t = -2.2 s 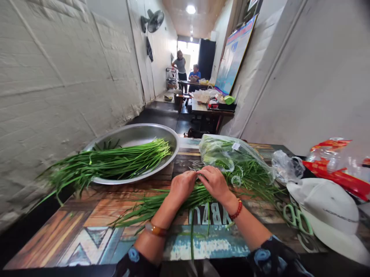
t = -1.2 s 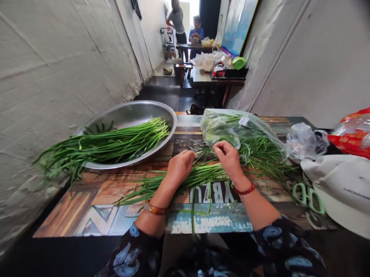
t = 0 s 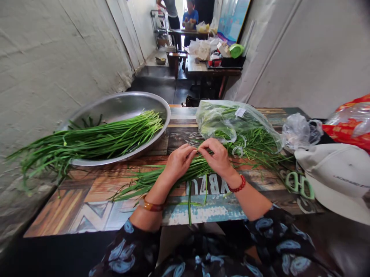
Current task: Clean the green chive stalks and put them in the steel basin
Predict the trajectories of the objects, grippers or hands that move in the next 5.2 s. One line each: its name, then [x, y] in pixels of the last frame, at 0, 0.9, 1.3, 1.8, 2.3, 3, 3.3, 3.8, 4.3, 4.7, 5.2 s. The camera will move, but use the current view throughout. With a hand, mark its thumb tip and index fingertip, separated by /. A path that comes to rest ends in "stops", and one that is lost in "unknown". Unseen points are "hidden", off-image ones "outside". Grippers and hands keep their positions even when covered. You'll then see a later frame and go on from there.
left hand: [196, 151]/[197, 155] [189, 147]/[190, 148] [197, 158]/[197, 159] [191, 147]/[193, 147] [195, 150]/[192, 157] [196, 151]/[195, 155] [195, 152]/[196, 154] [194, 151]/[195, 152] [195, 152]/[194, 157] [197, 154]/[195, 157] [193, 151]/[193, 154]
right hand: [199, 148]/[200, 152] [214, 150]/[213, 153] [214, 156]/[214, 159] [207, 145]/[207, 146] [213, 139]/[212, 140] [201, 149]/[200, 150] [207, 142]/[206, 145] [208, 144]/[204, 142] [201, 148]/[200, 153] [202, 147]/[200, 150] [220, 135]/[218, 145]

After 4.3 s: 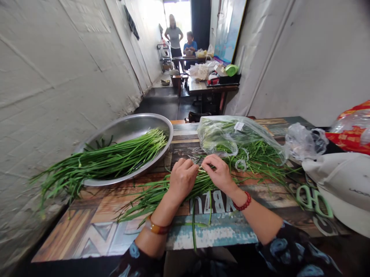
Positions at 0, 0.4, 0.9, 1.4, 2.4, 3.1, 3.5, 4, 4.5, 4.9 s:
right hand: [204, 164]/[203, 169] [204, 163]/[203, 166] [221, 150]/[220, 160] [205, 166]/[206, 172] [212, 176]/[212, 176] [215, 154]/[215, 158] [202, 168]/[204, 171] [231, 147]/[229, 149] [205, 167]/[205, 167] [207, 162]/[208, 166]

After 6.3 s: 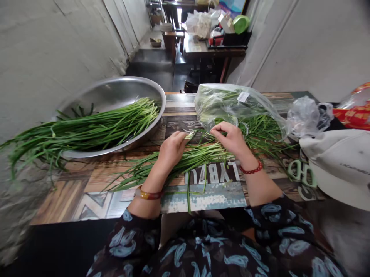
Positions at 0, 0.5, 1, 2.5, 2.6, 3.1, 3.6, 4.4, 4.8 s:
left hand: [187, 139]/[190, 141] [189, 138]/[188, 143] [198, 145]/[196, 149] [194, 143]/[191, 151] [194, 143]/[191, 151] [195, 144]/[192, 151] [194, 144]/[191, 151] [192, 141]/[192, 143] [193, 142]/[188, 151]
right hand: [211, 132]/[211, 135] [213, 145]/[214, 147] [200, 143]/[201, 147] [210, 129]/[209, 133] [210, 130]/[208, 134] [198, 140]/[198, 142] [202, 138]/[201, 140] [201, 134]/[201, 138] [211, 127]/[209, 131]

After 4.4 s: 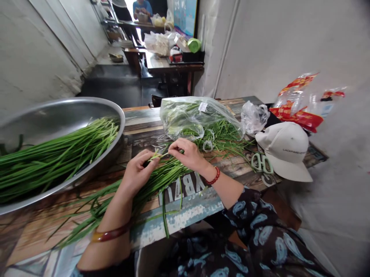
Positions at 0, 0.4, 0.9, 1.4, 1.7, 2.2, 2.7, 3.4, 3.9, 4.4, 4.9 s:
left hand: [160, 159]/[161, 162] [161, 160]/[158, 171] [165, 164]/[167, 168] [152, 156]/[155, 161] [149, 154]/[154, 157] [164, 160]/[164, 164] [158, 158]/[156, 160] [160, 161]/[160, 171] [163, 163]/[161, 172] stops
right hand: [168, 151]/[170, 155] [177, 142]/[177, 146] [166, 156]/[170, 163] [182, 148]/[184, 153] [185, 158]/[186, 160] [174, 150]/[177, 153] [169, 167]/[169, 169] [169, 155]/[168, 156] [172, 154]/[174, 159] [172, 154]/[168, 154] [167, 159]/[169, 161]

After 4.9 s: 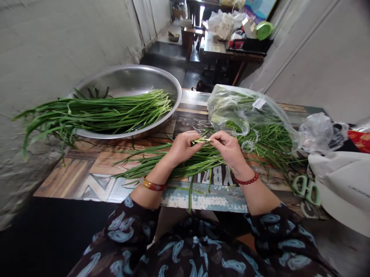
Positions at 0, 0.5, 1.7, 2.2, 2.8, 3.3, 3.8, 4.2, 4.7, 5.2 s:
handful of green chive stalks: [173, 153] [172, 153] [164, 144] [171, 153] [172, 151] [172, 150] [171, 150] [172, 151] [173, 150] [168, 147]
left hand: [204, 142]/[201, 149] [203, 139]/[201, 146] [187, 129]/[194, 126] [199, 136]/[196, 143] [200, 135]/[197, 143] [199, 134]/[196, 141] [202, 134]/[203, 131] [203, 138]/[198, 144] [204, 139]/[203, 140] [196, 126]/[197, 133]
right hand: [209, 140]/[209, 143] [226, 128]/[223, 129] [214, 141]/[209, 141] [225, 146]/[223, 146] [224, 144]/[219, 142] [225, 133]/[223, 133] [217, 136]/[213, 136] [230, 128]/[225, 128] [210, 139]/[208, 141] [221, 131]/[216, 130]

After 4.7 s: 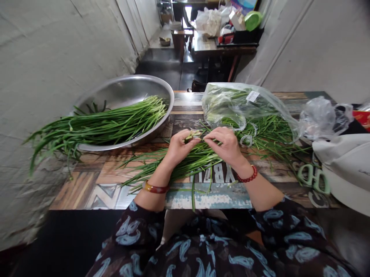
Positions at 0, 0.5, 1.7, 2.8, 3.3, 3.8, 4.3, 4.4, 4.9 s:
handful of green chive stalks: [171, 154] [165, 152] [158, 146] [173, 157] [173, 158] [173, 157] [172, 159] [171, 158] [169, 158]
left hand: [200, 139]/[199, 140] [190, 128]/[192, 134] [175, 124]/[174, 128] [204, 139]/[197, 148] [206, 142]/[202, 145] [206, 143]/[205, 145] [203, 142]/[201, 152] [202, 142]/[197, 151] [193, 145]/[197, 148]
right hand: [206, 139]/[205, 141] [215, 130]/[212, 129] [218, 138]/[215, 138] [226, 121]/[222, 126] [208, 135]/[208, 140] [210, 134]/[209, 134] [208, 133]/[202, 136] [206, 135]/[202, 138] [201, 139]/[200, 143]

